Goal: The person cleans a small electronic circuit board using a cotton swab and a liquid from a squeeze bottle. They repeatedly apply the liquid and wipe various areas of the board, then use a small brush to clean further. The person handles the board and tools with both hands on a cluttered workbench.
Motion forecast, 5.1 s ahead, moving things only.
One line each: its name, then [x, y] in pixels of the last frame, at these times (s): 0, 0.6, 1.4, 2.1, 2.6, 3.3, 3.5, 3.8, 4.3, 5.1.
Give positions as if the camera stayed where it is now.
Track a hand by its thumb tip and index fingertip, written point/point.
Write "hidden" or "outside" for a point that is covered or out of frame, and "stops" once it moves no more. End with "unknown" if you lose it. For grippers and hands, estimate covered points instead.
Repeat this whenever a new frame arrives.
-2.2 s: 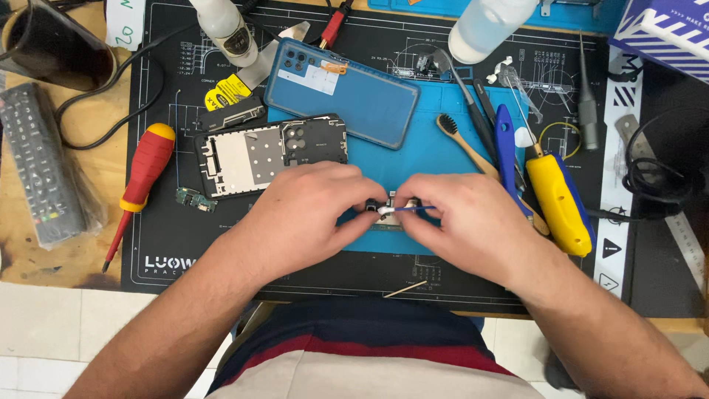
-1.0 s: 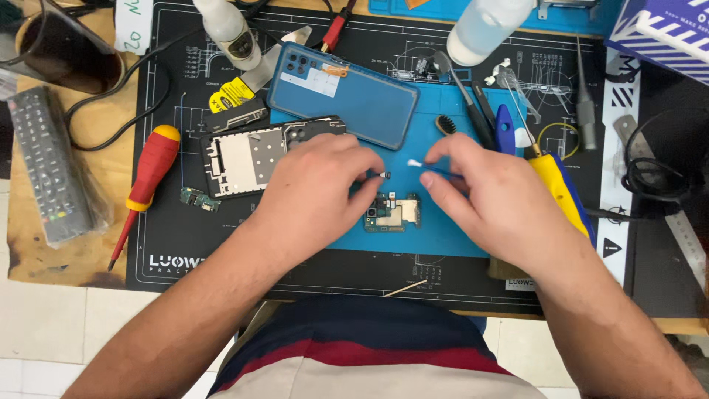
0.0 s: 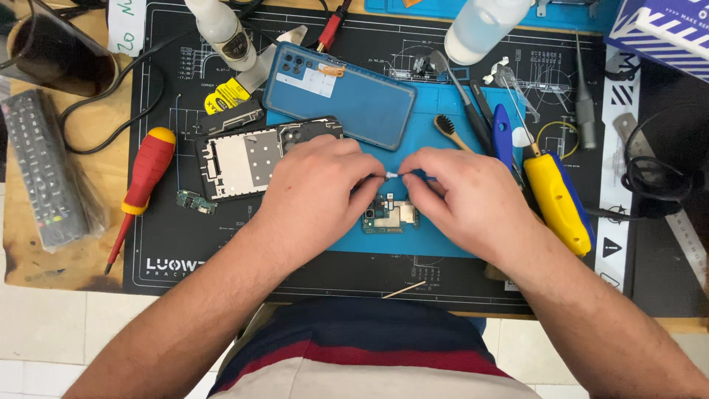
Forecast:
blue-stemmed cotton swab: [400, 175] [400, 177] [403, 180] [398, 182] [399, 177] [423, 167] [424, 178] [422, 188] [419, 191] [415, 191]
tiny black camera module: [384, 176] [384, 179] [384, 179] [385, 179] [385, 177] [390, 185] [391, 187] [391, 191] [392, 200] [389, 206]
left hand: [379, 177]/[375, 181] [370, 176]/[376, 174] [371, 177]/[376, 175] [372, 175]/[376, 175] [372, 176]/[375, 176] [371, 169]/[378, 170] [380, 176]/[386, 182] [377, 175]/[383, 185] [382, 197]/[388, 187] [373, 208]/[375, 211]
right hand: [410, 181]/[405, 179] [409, 174]/[405, 174] [404, 177]/[402, 179] [406, 176]/[403, 177] [405, 176]/[400, 176] [407, 185]/[406, 170] [404, 183]/[400, 171] [398, 188]/[395, 177] [396, 195]/[396, 187] [403, 204]/[393, 188]

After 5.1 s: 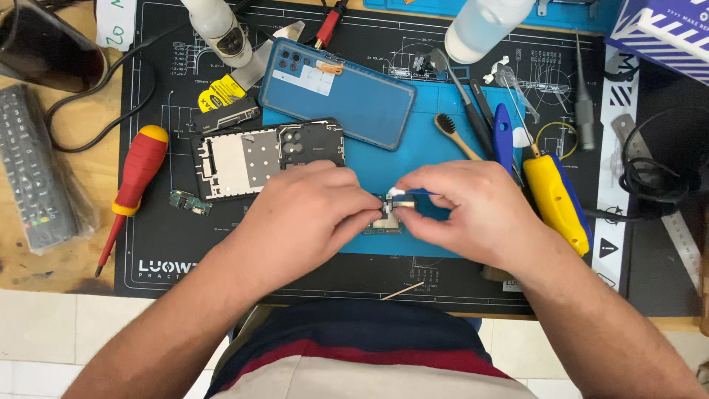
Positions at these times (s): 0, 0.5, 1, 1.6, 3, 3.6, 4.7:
blue-stemmed cotton swab: [414, 192] [406, 212] [405, 208] [407, 212] [408, 232] hidden [427, 202]
left hand: [371, 210]/[374, 212] [373, 214]/[373, 216] [375, 219]/[373, 221] [375, 220]/[370, 222] [366, 223]/[377, 203] [370, 242]/[383, 192] [375, 205]/[382, 189]
right hand: [403, 205]/[393, 189] [397, 213]/[387, 210] [396, 212]/[390, 205] [398, 216]/[391, 212] [407, 230]/[395, 223] [403, 242]/[403, 203] [403, 214]/[402, 210]

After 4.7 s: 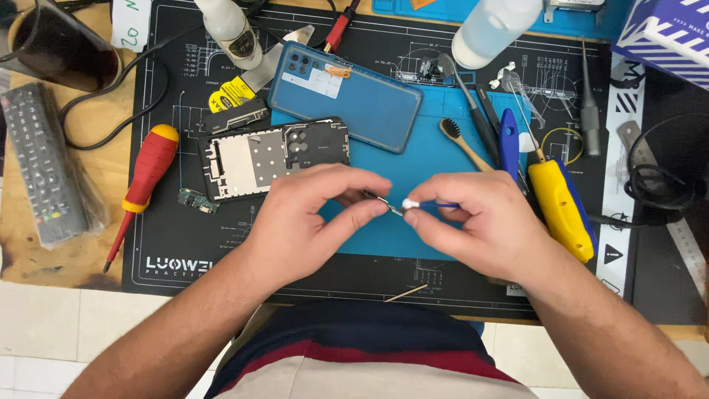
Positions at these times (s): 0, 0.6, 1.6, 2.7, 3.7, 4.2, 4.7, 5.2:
blue-stemmed cotton swab: [432, 204] [443, 188] [424, 189] [423, 196] stops
phone main circuit board: [388, 206] [396, 204] [398, 220] stops
tiny camera module with silver back: hidden [385, 186] [384, 201] hidden hidden hidden hidden hidden
left hand: [381, 206]/[388, 190] [386, 220]/[385, 180] [378, 212]/[384, 197] [385, 204]/[363, 211] [368, 205]/[367, 222] [369, 206]/[367, 227] [364, 203]/[368, 215] [357, 207]/[374, 214]
right hand: [408, 216]/[407, 211] [420, 195]/[424, 206] [414, 196]/[417, 194] [408, 212]/[413, 191] stops

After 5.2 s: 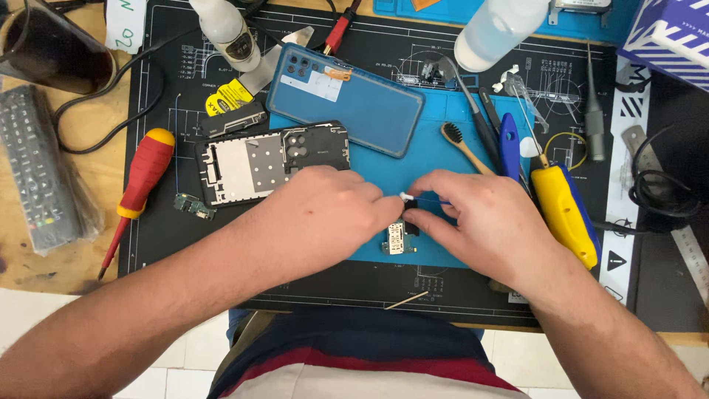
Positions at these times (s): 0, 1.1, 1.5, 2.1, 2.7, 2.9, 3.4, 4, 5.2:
blue-stemmed cotton swab: [427, 199] [435, 200] [443, 190] [417, 190] [409, 189] stops
left hand: [356, 210]/[373, 218] [364, 199]/[357, 202] [372, 196]/[360, 199] [377, 192]/[357, 199] [379, 192]/[369, 199] [379, 194]/[370, 199] [379, 192]/[368, 201] [379, 191]/[366, 200] [381, 192]/[361, 203]
right hand: [408, 219]/[412, 198] [418, 229]/[432, 214] [423, 222]/[438, 191] [416, 200]/[420, 190] [407, 192]/[404, 193] [405, 192]/[403, 191] [404, 193]/[401, 192] [407, 193]/[405, 192] [404, 190]/[407, 192]

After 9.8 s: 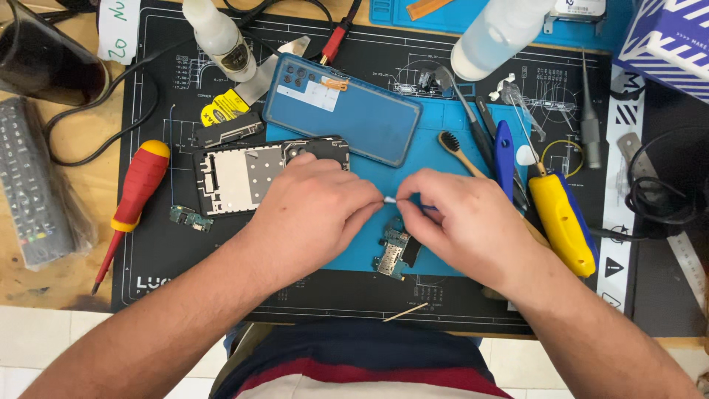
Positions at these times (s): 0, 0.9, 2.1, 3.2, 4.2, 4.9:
blue-stemmed cotton swab: [408, 204] [406, 211] [404, 201] [403, 199] [403, 203] [419, 180]
left hand: [379, 202]/[366, 212] [378, 203]/[368, 211] [381, 202]/[367, 209] [383, 202]/[366, 210] [381, 202]/[365, 209] [385, 199]/[373, 200]
right hand: [403, 204]/[404, 204] [403, 214]/[402, 212] [403, 204]/[402, 205] [406, 203]/[406, 205] [404, 205]/[405, 206] [422, 183]/[417, 174]

